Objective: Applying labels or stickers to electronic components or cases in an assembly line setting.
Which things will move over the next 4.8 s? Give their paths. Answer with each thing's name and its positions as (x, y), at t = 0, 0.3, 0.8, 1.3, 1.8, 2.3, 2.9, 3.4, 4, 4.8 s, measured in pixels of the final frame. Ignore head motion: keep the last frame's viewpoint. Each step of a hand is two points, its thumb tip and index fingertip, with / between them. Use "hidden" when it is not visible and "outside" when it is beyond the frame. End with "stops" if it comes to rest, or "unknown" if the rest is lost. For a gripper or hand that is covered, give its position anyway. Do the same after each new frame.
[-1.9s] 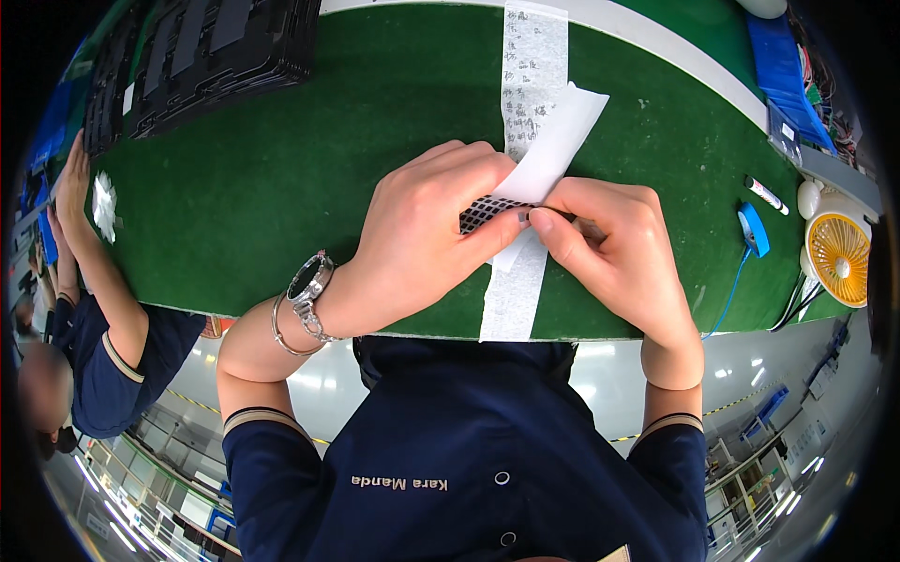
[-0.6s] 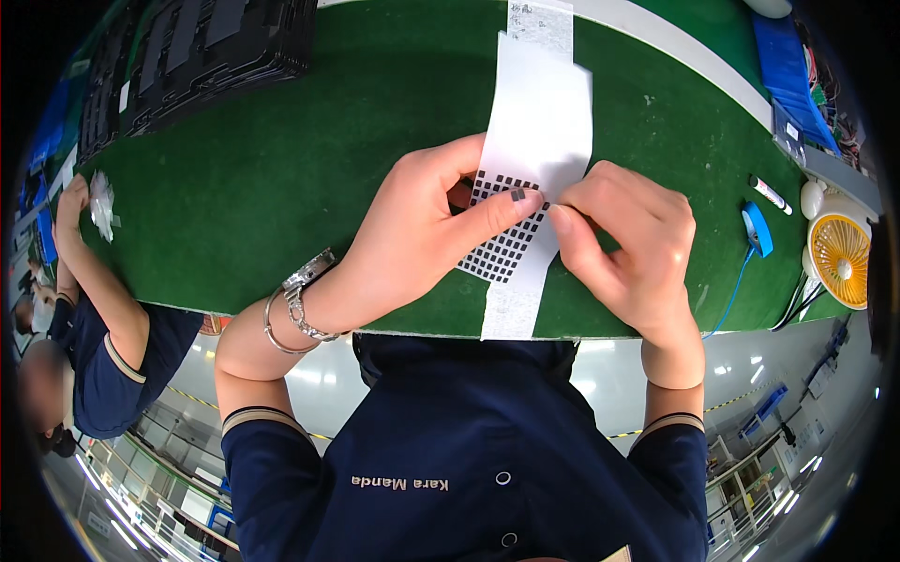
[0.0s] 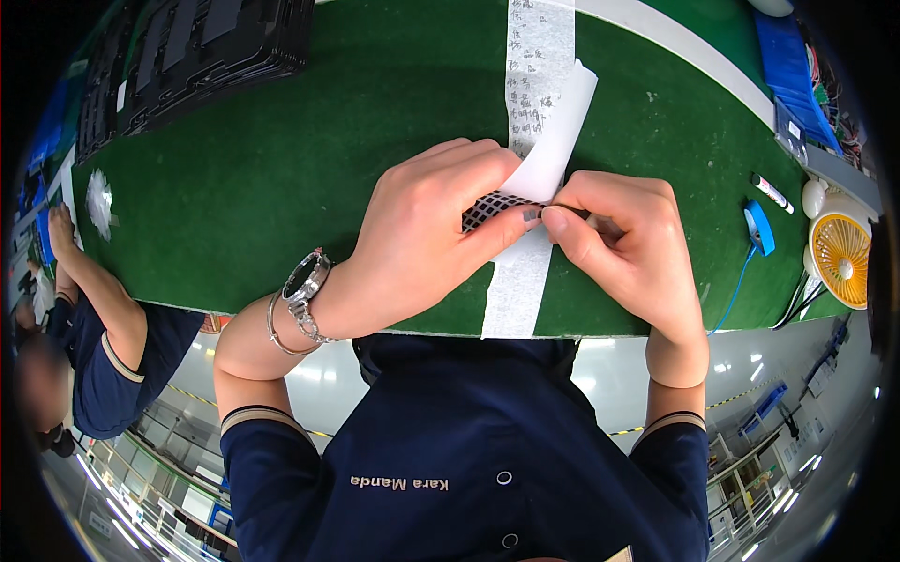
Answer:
white backing sheet with black stickers: (534, 176) (533, 169) (532, 160) (539, 168) (530, 189) (549, 162) (534, 159) (545, 166) (540, 192) (537, 179)
cluster of small black stickers: (530, 215) (528, 206) (521, 197) (526, 202) (533, 213) (526, 200) (524, 193) (529, 195) (534, 216) (525, 198)
left hand: (519, 217)/(513, 183) (516, 209)/(515, 174) (527, 206)/(526, 176) (532, 210)/(521, 186) (531, 229)/(517, 190) (521, 208)/(523, 174) (522, 205)/(532, 171) (530, 208)/(525, 191) (512, 221)/(509, 198) (523, 201)/(520, 189)
right hand: (552, 218)/(560, 217) (553, 202)/(566, 200) (553, 196)/(570, 197) (558, 198)/(589, 212) (558, 218)/(566, 221) (565, 191)/(578, 193) (552, 197)/(569, 196) (559, 210)/(584, 215) (545, 230)/(574, 236) (559, 198)/(569, 196)

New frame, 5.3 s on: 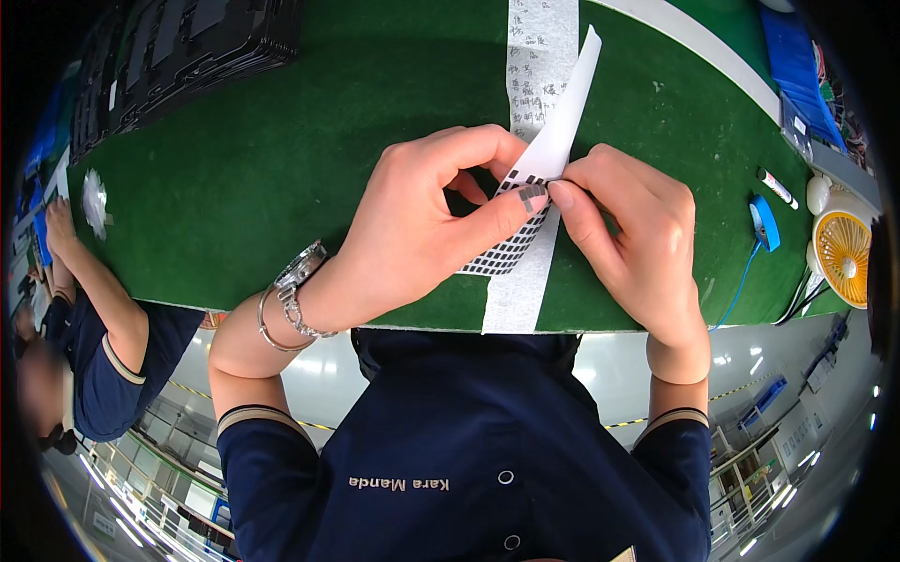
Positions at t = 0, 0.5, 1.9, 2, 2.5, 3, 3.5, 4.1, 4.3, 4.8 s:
white backing sheet with black stickers: (537, 169) (540, 167) (552, 166) (542, 173) (543, 181) (548, 182) (556, 199) (560, 180) (554, 165) (547, 177)
cluster of small black stickers: (532, 194) (531, 193) (525, 193) (527, 192) (532, 199) (531, 194) (536, 224) (532, 208) (524, 190) (531, 198)
left hand: (531, 199)/(531, 179) (531, 201)/(529, 183) (521, 195)/(522, 180) (525, 195)/(527, 180) (525, 200)/(527, 184) (528, 194)/(524, 191) (518, 228)/(523, 215) (521, 210)/(521, 201) (519, 196)/(519, 187) (527, 205)/(529, 191)
right hand: (558, 188)/(574, 189) (559, 194)/(576, 196) (563, 193)/(574, 187) (560, 192)/(572, 186) (556, 193)/(588, 201) (558, 192)/(592, 205) (558, 231)/(584, 234) (561, 203)/(582, 198) (569, 189)/(582, 194) (557, 197)/(576, 192)

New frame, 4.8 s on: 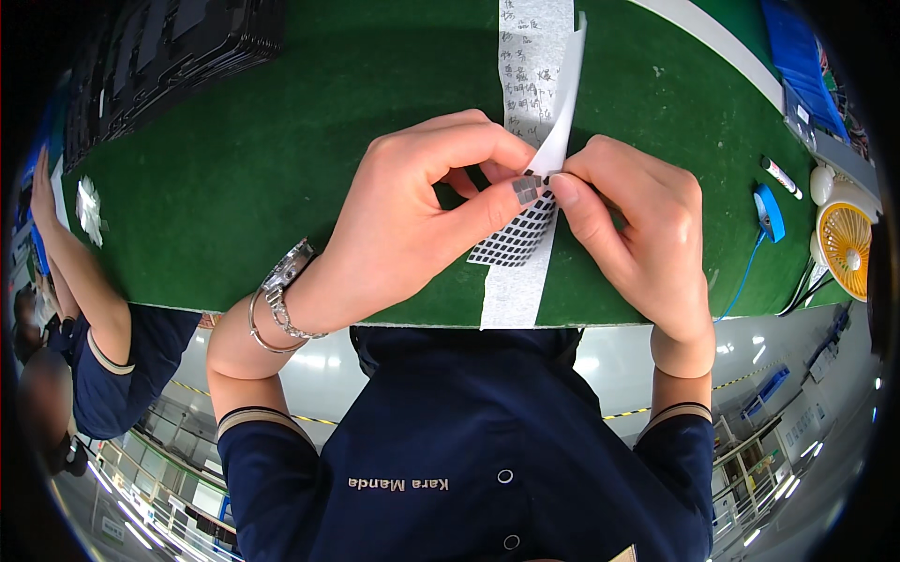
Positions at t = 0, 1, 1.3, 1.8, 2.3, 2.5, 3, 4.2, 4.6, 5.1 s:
white backing sheet with black stickers: (544, 166) (551, 183) (554, 171) (552, 163) (554, 159) (545, 167) (544, 159) (553, 171) (559, 160) (561, 109)
cluster of small black stickers: (527, 188) (534, 207) (533, 198) (524, 186) (527, 191) (525, 188) (519, 174) (532, 180) (519, 156) (455, 116)
left hand: (524, 195)/(526, 181) (530, 209)/(526, 190) (525, 204)/(526, 180) (514, 196)/(525, 171) (518, 193)/(519, 173) (519, 193)/(520, 173) (516, 181)/(522, 165) (510, 184)/(524, 175) (510, 161)/(522, 146) (488, 123)/(506, 101)
right hand: (555, 187)/(575, 181) (556, 213)/(574, 215) (561, 192)/(578, 194) (574, 174)/(589, 180) (570, 181)/(580, 182) (559, 184)/(571, 179) (551, 174)/(571, 176) (539, 203)/(561, 204) (578, 159)/(613, 157) (601, 140)/(604, 152)

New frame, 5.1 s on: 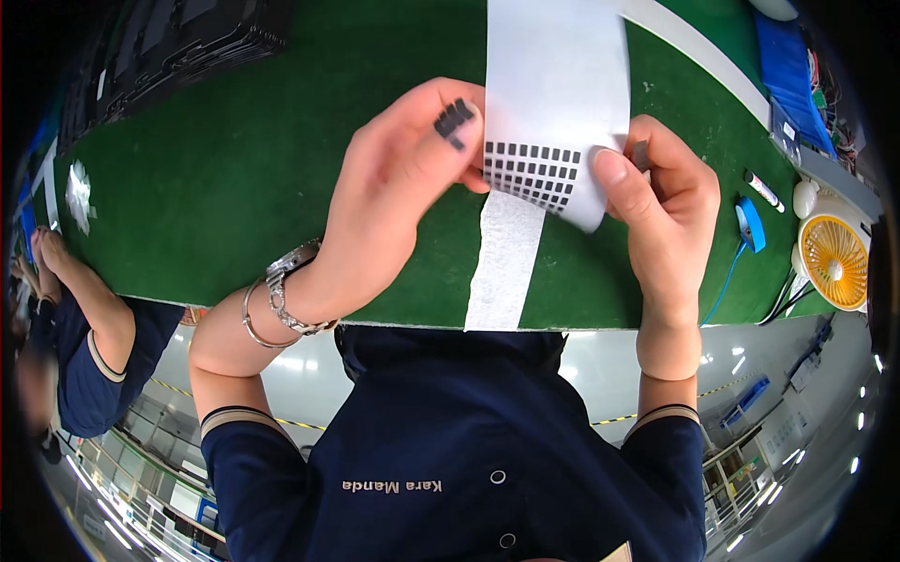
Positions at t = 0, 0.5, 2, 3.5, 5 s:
white backing sheet with black stickers: (554, 119) (520, 154) (519, 143) (520, 137) (530, 144)
cluster of small black stickers: (453, 121) (518, 187) (525, 193) (520, 195) (517, 189)
left hand: (485, 130)/(502, 110) (508, 190)/(513, 160) (509, 198)/(516, 169) (505, 198)/(522, 155) (510, 196)/(521, 152)
right hand: (591, 150)/(592, 162) (590, 179)/(597, 178) (535, 215)/(545, 209) (543, 190)/(557, 189) (536, 203)/(548, 201)

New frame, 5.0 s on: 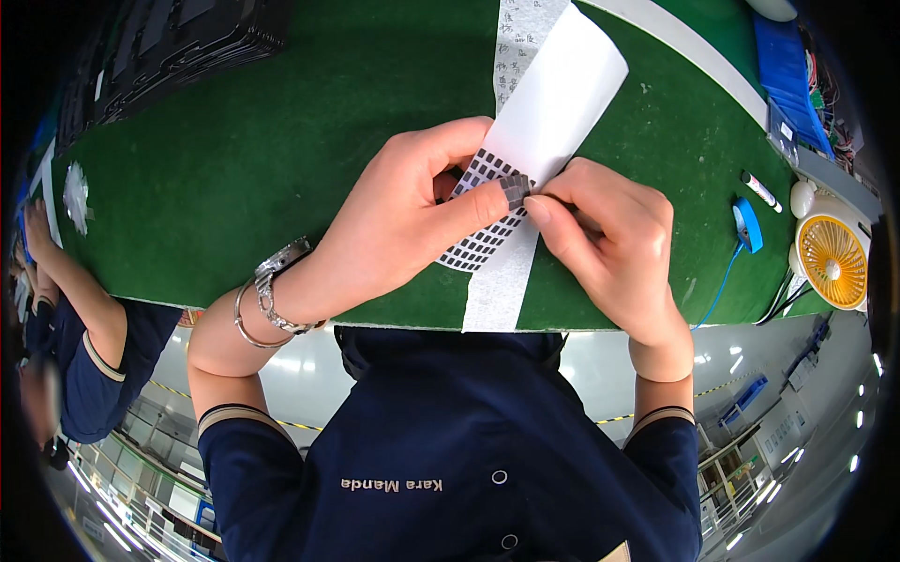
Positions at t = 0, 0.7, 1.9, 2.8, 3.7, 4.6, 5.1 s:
white backing sheet with black stickers: (527, 145) (519, 169) (509, 152) (526, 159) (520, 174) (510, 182) (510, 172)
cluster of small black stickers: (515, 190) (517, 194) (510, 186) (517, 204) (515, 202) (515, 209) (494, 175)
left hand: (508, 197)/(518, 153) (513, 202)/(527, 153) (508, 192)/(517, 143) (515, 209)/(525, 170) (516, 208)/(532, 172) (509, 215)/(528, 179) (495, 180)/(514, 148)
right hand: (533, 203)/(546, 202) (537, 212)/(557, 194) (546, 185)/(557, 184) (547, 198)/(566, 205) (547, 210)/(566, 216) (533, 220)/(549, 218) (592, 153)/(613, 105)

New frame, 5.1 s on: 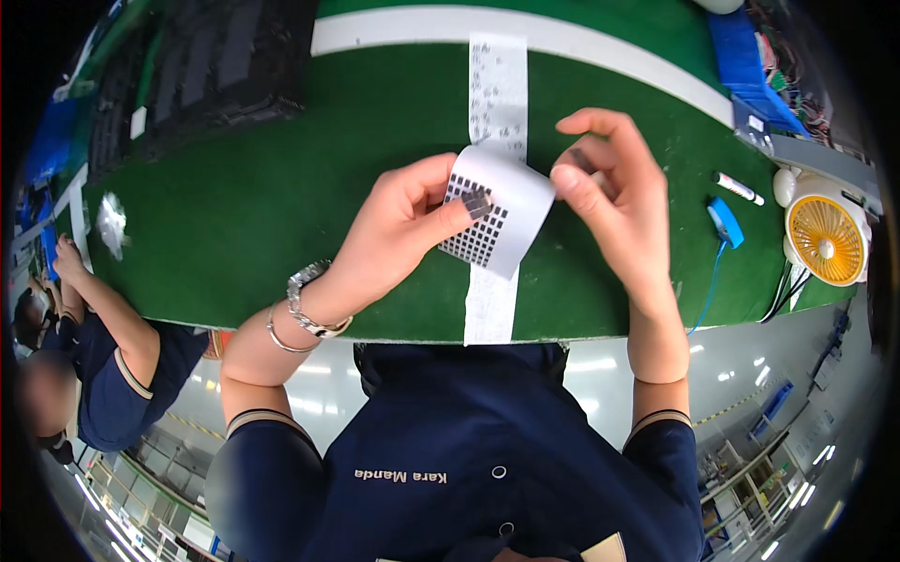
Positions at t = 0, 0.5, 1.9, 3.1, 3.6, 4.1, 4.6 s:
white backing sheet with black stickers: (499, 204) (503, 120) (686, 116) stops
left hand: (477, 207)/(492, 181) (486, 199)/(493, 148) unknown
right hand: (550, 176)/(566, 134) (549, 159)/(549, 102) (583, 110)/(589, 88) (579, 118)/(583, 99) (580, 119)/(585, 100) (575, 124)/(579, 106) (573, 126)/(578, 106)

